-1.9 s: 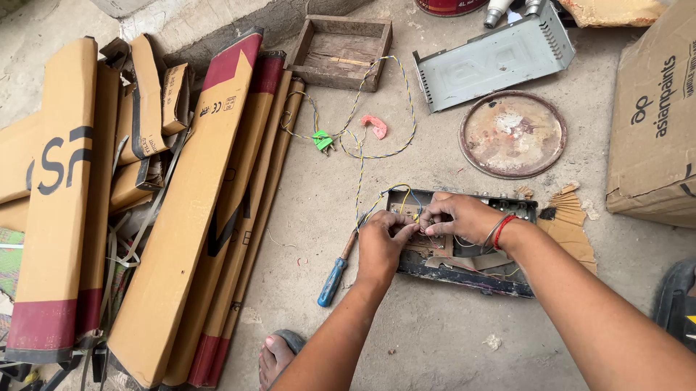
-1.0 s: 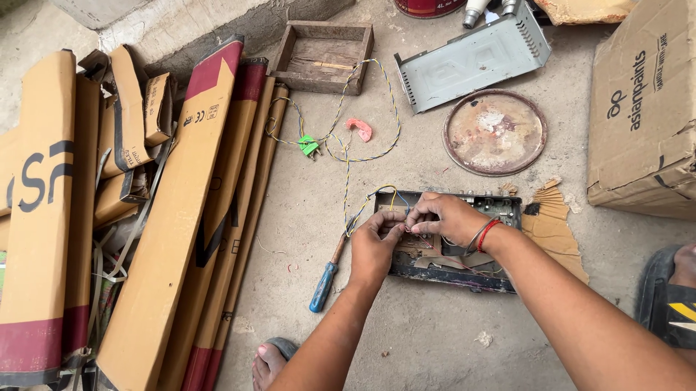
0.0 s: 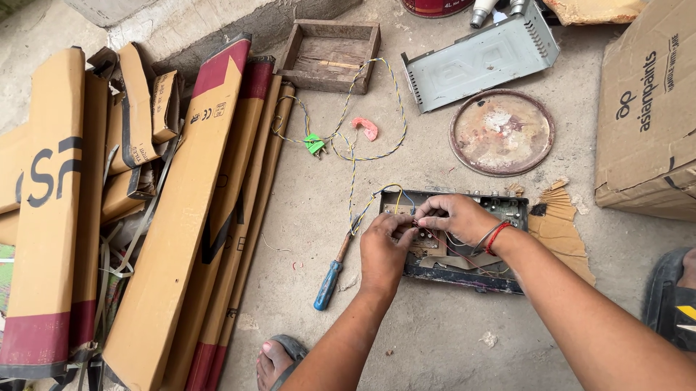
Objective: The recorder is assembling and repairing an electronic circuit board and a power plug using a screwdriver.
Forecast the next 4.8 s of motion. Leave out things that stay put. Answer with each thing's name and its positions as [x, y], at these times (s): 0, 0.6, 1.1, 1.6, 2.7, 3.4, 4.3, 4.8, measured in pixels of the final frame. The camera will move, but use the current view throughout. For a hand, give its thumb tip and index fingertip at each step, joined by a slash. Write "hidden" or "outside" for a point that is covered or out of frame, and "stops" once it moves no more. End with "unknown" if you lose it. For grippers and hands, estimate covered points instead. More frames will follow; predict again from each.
left hand: [416, 232]/[412, 219] [416, 229]/[408, 223] [414, 231]/[409, 228] [402, 234]/[393, 232] [416, 223]/[392, 230] [399, 222]/[405, 218] [406, 232]/[413, 219] [414, 231]/[413, 226]
right hand: [420, 225]/[418, 223] [421, 224]/[418, 222] [421, 226]/[418, 224] [425, 241]/[425, 229] [412, 231]/[416, 225] [413, 236]/[415, 225] [416, 242]/[427, 225] [422, 238]/[429, 231]

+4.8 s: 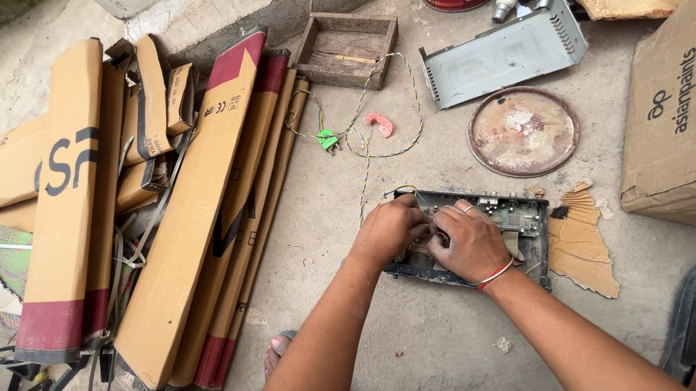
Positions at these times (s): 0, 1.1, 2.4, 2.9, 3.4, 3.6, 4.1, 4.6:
green two-pin plug: [326, 139] [326, 139] [326, 139] [326, 139] [337, 143] [278, 160] [367, 87] [317, 129]
twisted yellow and blue wire: [367, 176] [360, 176] outside [298, 17] outside outside outside outside
left hand: [425, 229]/[425, 224] [378, 212]/[366, 216] outside [256, 5]/[251, 19] outside/[203, 28] [191, 29]/[183, 52] outside outside
right hand: [434, 237]/[441, 230] [442, 192]/[443, 171] outside/[302, 11] [388, 83]/outside outside outside outside outside

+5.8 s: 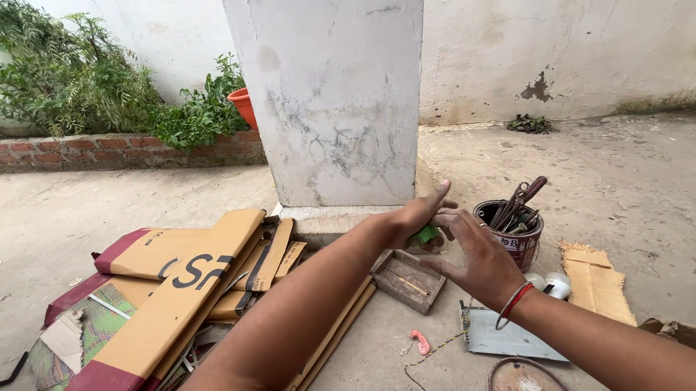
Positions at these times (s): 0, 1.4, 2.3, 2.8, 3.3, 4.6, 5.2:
green two-pin plug: [425, 234] [458, 232] [454, 229] [461, 253] [460, 247] [379, 315] [377, 335]
twisted yellow and blue wire: [440, 345] [467, 319] [472, 319] [482, 351] [510, 363] [447, 378] outside
blue-handled screwdriver: hidden hidden hidden hidden hidden outside [409, 378]
left hand: [446, 182]/[457, 209] [451, 211]/[444, 215] [451, 233]/[452, 222] [446, 251]/[459, 236] [449, 256]/[464, 211] [386, 331]/[397, 294] [382, 350]/[390, 318]
right hand: [422, 266]/[435, 218] [464, 229]/[455, 231] [461, 235]/[457, 224] [463, 267]/[458, 251] [453, 258]/[465, 230] outside [412, 387]/[409, 364]

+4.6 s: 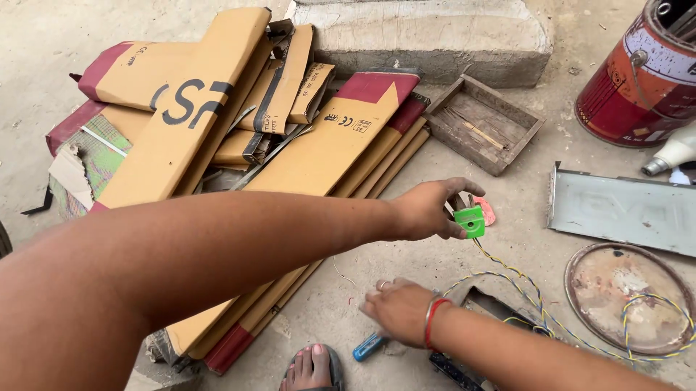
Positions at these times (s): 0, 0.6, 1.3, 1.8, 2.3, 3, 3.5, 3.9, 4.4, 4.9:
green two-pin plug: [470, 223] [448, 241] [464, 255] [474, 265] [475, 251] [513, 249] [500, 255] [503, 253] [513, 242] [548, 215]
twisted yellow and blue wire: [538, 304] [505, 334] [523, 341] [523, 347] [517, 331] [525, 313] [515, 329] [510, 285] [521, 272] [548, 257]
blue-handled screwdriver: [378, 340] [496, 302] [571, 268] [580, 269] [605, 266] [522, 288] stops
red paint can of tools: [644, 81] [644, 81] [644, 81] [644, 81] [644, 81] [644, 81] [648, 144] [648, 132] [657, 130] [652, 119]
left hand: [461, 238]/[481, 194] [446, 255]/[461, 220] [460, 268]/[473, 242] [470, 276]/[482, 251] [476, 269]/[472, 241] [516, 268]/[509, 238] [498, 269]/[504, 243] [500, 270]/[505, 244] [504, 255]/[515, 233] [574, 179]/[590, 167]
right hand: [381, 336]/[376, 313] [500, 314]/[498, 287] [583, 284]/[581, 257] [591, 280]/[591, 253] [623, 262]/[626, 258] [548, 245]/[555, 237] [606, 161]/[629, 123] [619, 163]/[629, 151] [627, 181]/[619, 177] [614, 176]/[606, 169]

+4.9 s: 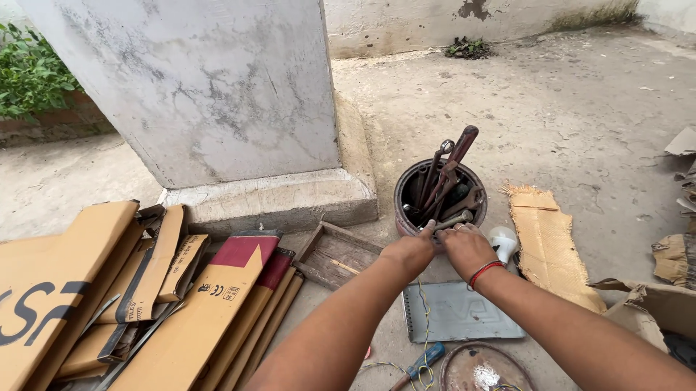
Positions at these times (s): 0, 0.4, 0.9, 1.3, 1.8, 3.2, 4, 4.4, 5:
green two-pin plug: [409, 296] [427, 267] [423, 278] [428, 261] [414, 256] [256, 308] [188, 304] outside outside
twisted yellow and blue wire: [426, 337] [432, 345] [430, 353] [432, 350] [448, 357] outside outside outside outside
red paint can of tools: [439, 204] [448, 200] [443, 212] [444, 221] outside stops
green-handled screwdriver: hidden hidden hidden [489, 175] [480, 195] [384, 204] hidden hidden outside
left hand: [421, 254]/[432, 238] [417, 275]/[433, 256] [413, 284]/[423, 262] [413, 268]/[420, 243] [414, 274]/[415, 244] [276, 389]/[282, 332] [206, 378]/[168, 229] outside/[165, 375] unknown
right hand: [449, 242]/[443, 237] [449, 242]/[447, 239] [463, 212]/[452, 210] [502, 172]/[504, 159] [513, 180]/[510, 152] [490, 303]/[499, 263] unknown

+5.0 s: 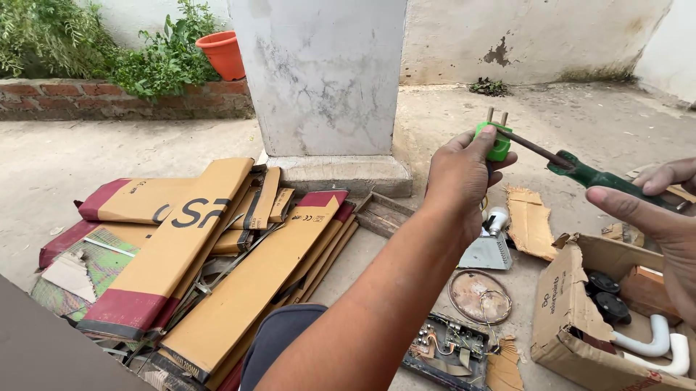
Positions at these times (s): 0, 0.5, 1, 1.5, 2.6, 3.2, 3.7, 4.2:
green two-pin plug: [494, 141] [477, 141] [471, 147] [475, 140] [486, 139] [475, 131] [493, 119] [503, 127]
twisted yellow and blue wire: [482, 293] [466, 251] [466, 253] [457, 257] [443, 266] [462, 249] [470, 248] [476, 250]
green-handled screwdriver: [571, 168] [543, 178] [546, 175] [545, 170] [543, 160] [513, 172] [523, 142] [551, 172]
left hand: [493, 131]/[503, 132] [464, 127]/[483, 135] [451, 136]/[475, 131] [458, 126]/[474, 131] [483, 122]/[478, 132] [465, 118]/[465, 125] [483, 112]/[484, 119] [493, 116]/[493, 124]
right hand: [603, 202]/[644, 198] [550, 207]/[566, 184] [556, 196]/[570, 173] [544, 194]/[556, 170] [535, 170]/[556, 165] [523, 175]/[505, 170] [546, 179]/[532, 147] [558, 168]/[533, 162]

